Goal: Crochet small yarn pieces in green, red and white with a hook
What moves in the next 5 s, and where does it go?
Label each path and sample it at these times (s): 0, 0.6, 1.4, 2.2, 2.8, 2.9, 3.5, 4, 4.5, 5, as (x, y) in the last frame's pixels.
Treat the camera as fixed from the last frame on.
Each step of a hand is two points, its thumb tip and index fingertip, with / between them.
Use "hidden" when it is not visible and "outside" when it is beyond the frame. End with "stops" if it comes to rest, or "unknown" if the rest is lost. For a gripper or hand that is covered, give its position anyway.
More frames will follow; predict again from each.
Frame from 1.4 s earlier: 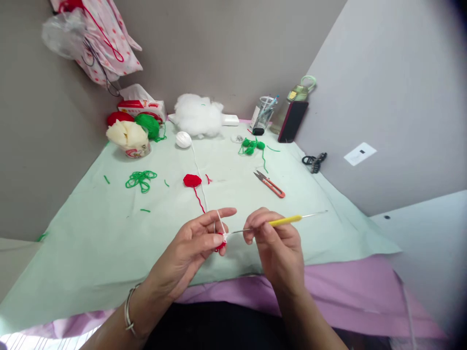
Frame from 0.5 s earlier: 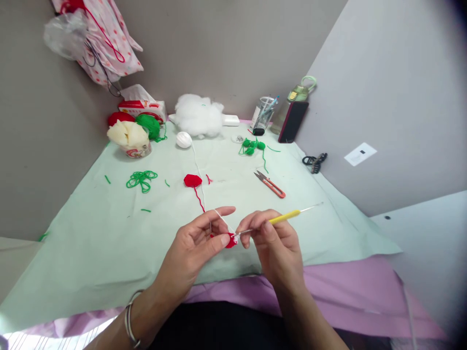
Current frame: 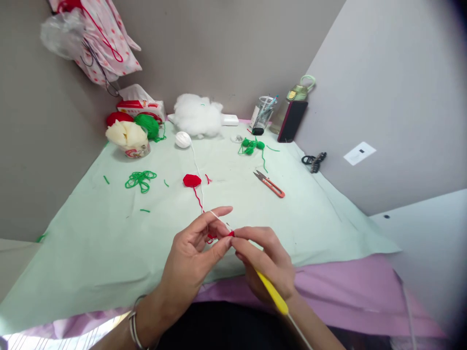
yellow-handled crochet hook: (270, 290) (293, 255) (293, 241) (293, 246) (281, 239) (287, 234) (282, 232) (279, 217) (281, 216) (285, 222)
left hand: (233, 234)/(229, 209) (225, 228)/(232, 211) (229, 228)/(228, 206) (223, 230)/(224, 207) (231, 231)/(230, 209) (228, 229)/(227, 208) (233, 232)/(224, 197) (236, 238)/(232, 205) (223, 227)/(231, 211) (234, 237)/(233, 209)
right hand: (241, 251)/(229, 243) (251, 241)/(237, 241) (261, 235)/(249, 234) (260, 238)/(247, 239) (251, 232)/(239, 232) (256, 230)/(245, 231) (257, 227)/(246, 228) (263, 218)/(253, 227) (263, 219)/(252, 227) (264, 224)/(251, 232)

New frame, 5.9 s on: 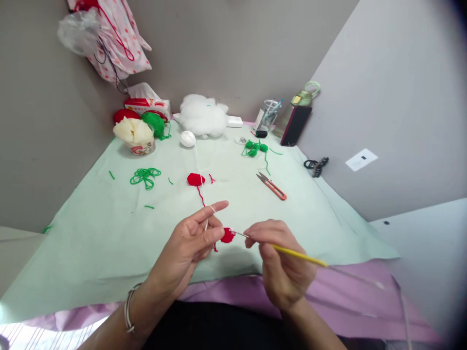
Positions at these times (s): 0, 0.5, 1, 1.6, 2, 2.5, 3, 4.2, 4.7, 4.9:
yellow-handled crochet hook: (298, 255) (267, 272) (283, 222) (298, 246) (266, 287) (270, 273) (276, 233) (256, 273) (281, 227) (282, 219)
small red and white crochet piece: (227, 235) (234, 242) (238, 234) (235, 235) (237, 233) (232, 230) (235, 235) hidden (233, 235) (232, 236)
white yarn strand: (213, 209) (227, 215) (225, 212) (222, 213) (229, 215) (223, 214) stops
left hand: (233, 227)/(231, 204) (237, 224)/(238, 207) (245, 230)/(242, 208) (240, 230)/(238, 208) (239, 228)/(240, 209) (242, 228)/(238, 208) (240, 230)/(238, 211) (240, 226)/(237, 208) (240, 229)/(238, 209) (235, 228)/(236, 209)
right hand: (256, 241)/(243, 236) (245, 241)/(236, 231) (260, 220)/(251, 222) (261, 238)/(248, 238) (248, 247)/(233, 240) (241, 242)/(231, 231) (252, 225)/(243, 226) (239, 240)/(229, 230) (254, 223)/(245, 224) (262, 221)/(250, 225)

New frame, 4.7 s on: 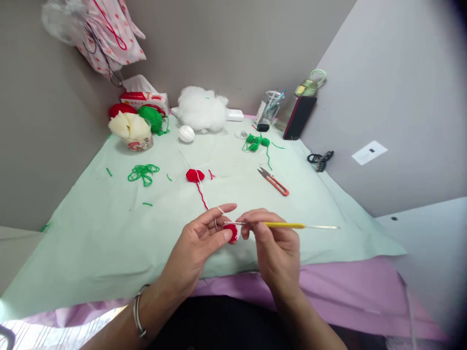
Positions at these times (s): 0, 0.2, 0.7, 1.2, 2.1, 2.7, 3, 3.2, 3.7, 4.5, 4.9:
yellow-handled crochet hook: (282, 226) (284, 216) (248, 284) (282, 231) (279, 270) (269, 291) (269, 288) (274, 280) (293, 243) (279, 278) (290, 234)
small red and white crochet piece: (231, 233) (231, 235) (233, 231) (232, 233) (230, 226) (225, 225) (225, 224) (225, 229) (228, 235) stops
white yarn strand: (221, 211) (220, 211) (220, 209) (219, 209) (212, 209) (210, 200) (214, 203) (211, 205) (221, 210) (210, 211) (217, 211)
left hand: (238, 227)/(237, 206) (234, 226)/(235, 206) (237, 228)/(234, 204) (237, 228)/(235, 206) (218, 218)/(227, 210) (231, 223)/(225, 193) (228, 222)/(229, 196) (226, 222)/(232, 204) (223, 227)/(239, 207) (226, 231)/(230, 205) (233, 230)/(232, 206)
right hand: (254, 221)/(244, 222) (262, 219)/(249, 223) (237, 244)/(224, 236) (252, 223)/(241, 224) (247, 243)/(236, 235) (238, 248)/(228, 240) (238, 249)/(227, 240) (242, 246)/(229, 238) (255, 236)/(244, 235) (241, 250)/(229, 241) (255, 231)/(244, 233)

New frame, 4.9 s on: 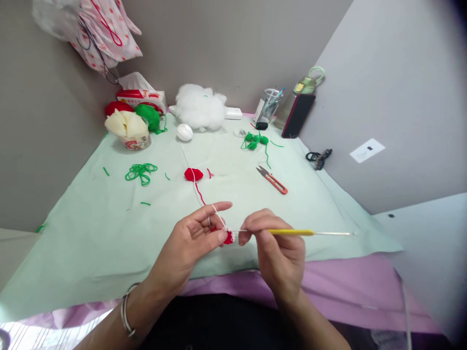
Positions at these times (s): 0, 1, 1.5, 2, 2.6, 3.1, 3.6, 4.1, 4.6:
yellow-handled crochet hook: (290, 232) (274, 225) (292, 230) (295, 240) (290, 226) (277, 213) (286, 222) (286, 265) (271, 277)
small red and white crochet piece: (228, 237) (232, 235) (228, 236) (225, 229) (222, 225) (228, 233) (227, 235) (225, 233) (233, 236)
left hand: (231, 229)/(231, 205) (239, 230)/(235, 199) (231, 227)/(233, 204) (231, 222)/(233, 204) (230, 219)/(233, 207) (233, 227)/(234, 208) (230, 229)/(233, 207) (230, 228)/(230, 206) (233, 226)/(237, 207)
right hand: (255, 230)/(243, 232) (249, 224)/(238, 223) (259, 230)/(244, 232) (254, 229)/(241, 226) (257, 222)/(246, 220) (258, 215)/(246, 221) (259, 224)/(247, 227) (248, 244)/(233, 240) (246, 240)/(231, 235)

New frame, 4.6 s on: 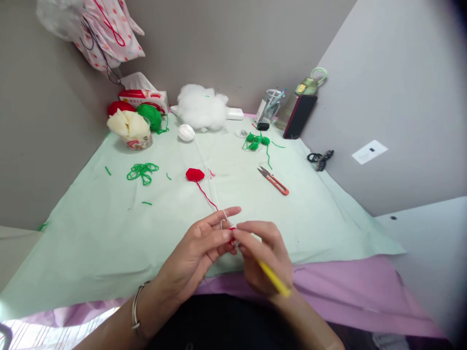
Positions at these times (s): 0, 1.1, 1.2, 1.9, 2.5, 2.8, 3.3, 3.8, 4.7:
yellow-handled crochet hook: (273, 278) (279, 213) (285, 215) (279, 252) (278, 228) (280, 218) (282, 221) (269, 265) (236, 246)
small red and white crochet piece: (234, 236) (232, 235) (230, 237) (235, 235) (234, 233) (233, 234) (233, 228) (231, 240) (222, 216)
white yarn strand: (225, 214) (222, 212) (222, 212) (220, 210) (221, 210) (222, 210) (210, 202) (217, 209) (214, 195)
left hand: (235, 227)/(238, 207) (235, 227)/(237, 210) (234, 227)/(237, 210) (240, 231)/(236, 205) (239, 233)/(237, 207) (238, 230)/(237, 207) (233, 227)/(224, 199) (236, 223)/(231, 207) (228, 201)/(222, 194)
right hand: (248, 240)/(233, 235) (261, 217)/(249, 222) (263, 219)/(250, 223) (244, 235)/(233, 227) (251, 223)/(242, 223) (258, 218)/(248, 221) (254, 217)/(245, 217) (238, 239)/(231, 229) (231, 216)/(221, 219)

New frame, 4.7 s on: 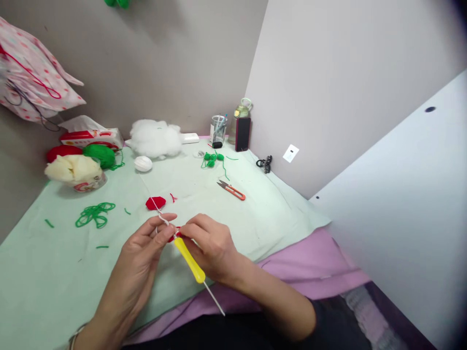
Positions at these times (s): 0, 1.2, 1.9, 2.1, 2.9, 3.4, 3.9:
yellow-handled crochet hook: (190, 261) (165, 228) (166, 227) (166, 227) (163, 230) stops
small red and white crochet piece: (174, 236) (166, 206) (166, 204) (166, 203) (166, 208) stops
orange thread snips: (232, 191) (224, 184) (184, 208) (185, 208) (180, 208) stops
white yarn strand: (163, 220) (162, 196) stops
left hand: (175, 222)/(174, 216) (170, 199)/(170, 198) stops
right hand: (181, 234)/(176, 239) (222, 188)/(222, 186) (182, 211)/(183, 216) (181, 211)/(183, 218) (177, 211)/(178, 217) (175, 214)/(178, 216) (175, 210)/(179, 214)

